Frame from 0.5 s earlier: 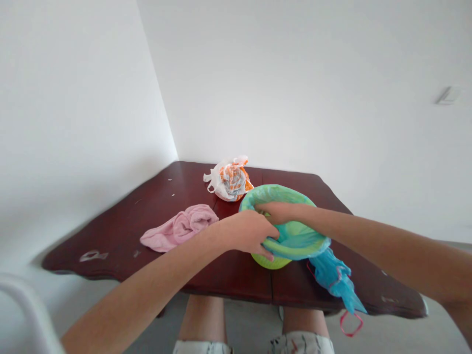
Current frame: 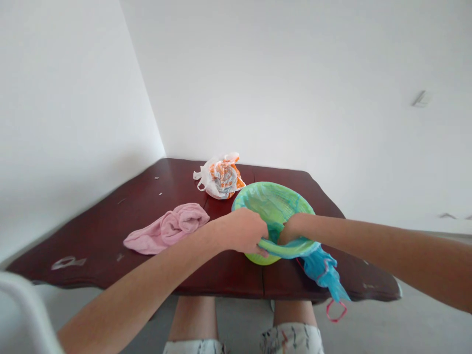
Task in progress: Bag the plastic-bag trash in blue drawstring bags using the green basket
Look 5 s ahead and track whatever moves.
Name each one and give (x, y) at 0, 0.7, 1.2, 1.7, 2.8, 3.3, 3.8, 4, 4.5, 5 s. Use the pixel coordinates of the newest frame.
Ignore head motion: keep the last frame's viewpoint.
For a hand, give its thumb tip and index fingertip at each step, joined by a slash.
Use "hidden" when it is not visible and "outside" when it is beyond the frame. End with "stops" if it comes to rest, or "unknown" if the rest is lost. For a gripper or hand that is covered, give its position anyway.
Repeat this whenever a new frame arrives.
white and orange plastic bag: (223, 175) (223, 175) (229, 174) (230, 176) (283, 222) (275, 226) stops
left hand: (265, 255)/(255, 243) (263, 251)/(266, 233) (233, 187)/(217, 158) (231, 190)/(224, 183) (274, 221)/(271, 224) (275, 230)/(275, 227) unknown

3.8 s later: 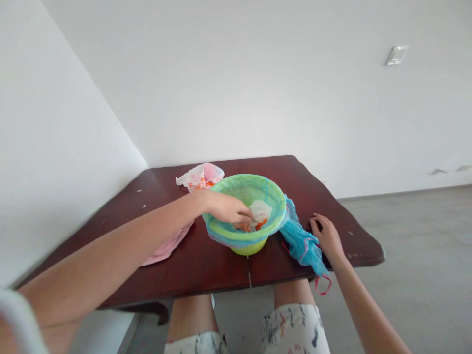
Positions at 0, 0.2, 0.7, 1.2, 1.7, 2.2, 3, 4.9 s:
blue drawstring trash bag: (246, 214) (246, 214) (244, 210) (241, 208) (240, 205) (238, 206) (241, 218) (245, 212)
right hand: (313, 220)/(311, 222) (330, 214)/(322, 216) (282, 204)/(283, 212) (281, 204)/(292, 209) (276, 199)/(285, 204) (281, 206)/(280, 209) (283, 217)/(286, 219) (287, 213)/(287, 210)

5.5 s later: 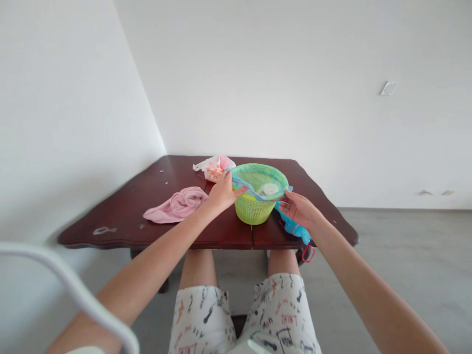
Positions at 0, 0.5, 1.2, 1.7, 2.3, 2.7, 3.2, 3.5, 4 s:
blue drawstring trash bag: (259, 185) (260, 184) (256, 180) (257, 175) (258, 176) stops
left hand: (247, 186)/(237, 176) (244, 182)/(239, 174) (237, 170)/(235, 170) (238, 168)/(237, 168) (230, 160)/(226, 160) (234, 153)/(240, 159) (241, 163)/(245, 162) (237, 165)/(241, 161) (232, 173)/(230, 163)
right hand: (282, 192)/(285, 193) (291, 183)/(294, 184) (285, 176)/(289, 175) (279, 168)/(285, 172) (288, 167)/(292, 174) (290, 167)/(287, 173) (276, 166)/(279, 161) (281, 159)/(285, 152) (293, 179)/(296, 177)

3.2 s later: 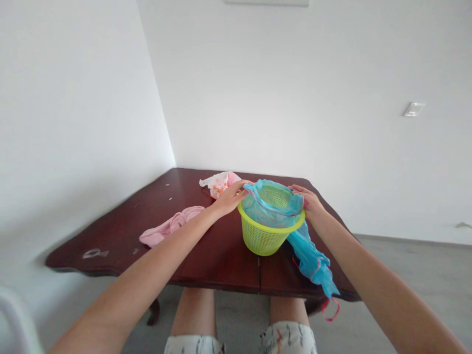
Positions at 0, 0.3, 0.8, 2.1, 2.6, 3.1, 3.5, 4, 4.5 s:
blue drawstring trash bag: (271, 205) (272, 203) (273, 209) (278, 230) (274, 228) (272, 228) (274, 231) (276, 215) (280, 206)
left hand: (252, 190)/(255, 186) (247, 191)/(251, 186) (241, 203)/(239, 189) (238, 228)/(237, 224) (264, 197)/(257, 199) (264, 194)/(256, 196) (254, 185)/(247, 189) (236, 157)/(228, 170) (240, 164)/(229, 141)
right hand: (290, 192)/(294, 186) (298, 186)/(302, 177) (312, 213)/(315, 209) (326, 263)/(326, 255) (325, 272)/(315, 273) (333, 283)/(319, 285) (353, 277)/(340, 287) (368, 248)/(361, 265) (371, 230)/(372, 218)

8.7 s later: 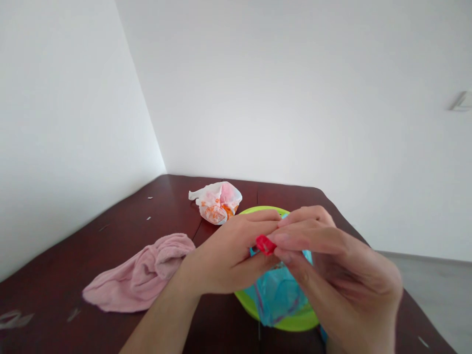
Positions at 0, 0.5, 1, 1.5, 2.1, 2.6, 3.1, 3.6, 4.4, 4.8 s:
blue drawstring trash bag: (279, 287) (279, 283) (270, 272) (268, 266) (268, 274) (270, 271) (269, 274) (279, 295) (279, 260) (278, 267)
right hand: (277, 250)/(276, 249) (279, 230)/(280, 225) (284, 239)/(285, 239) (271, 242)/(270, 242) (305, 237)/(316, 233) (263, 245)/(254, 248) unknown

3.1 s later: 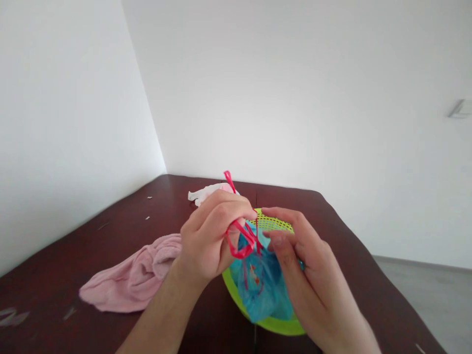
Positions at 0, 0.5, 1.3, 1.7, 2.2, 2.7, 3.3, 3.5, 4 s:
blue drawstring trash bag: (264, 277) (273, 298) (275, 263) (274, 270) (270, 251) (270, 262) (265, 257) (266, 248) (263, 253)
left hand: (246, 223)/(261, 223) (260, 239)/(291, 225) (239, 195)/(233, 228) (256, 243)/(269, 227) (251, 238)/(286, 223) (281, 267)/(276, 197) (257, 224)/(263, 217) (254, 219)/(258, 222) (255, 242)/(271, 257)

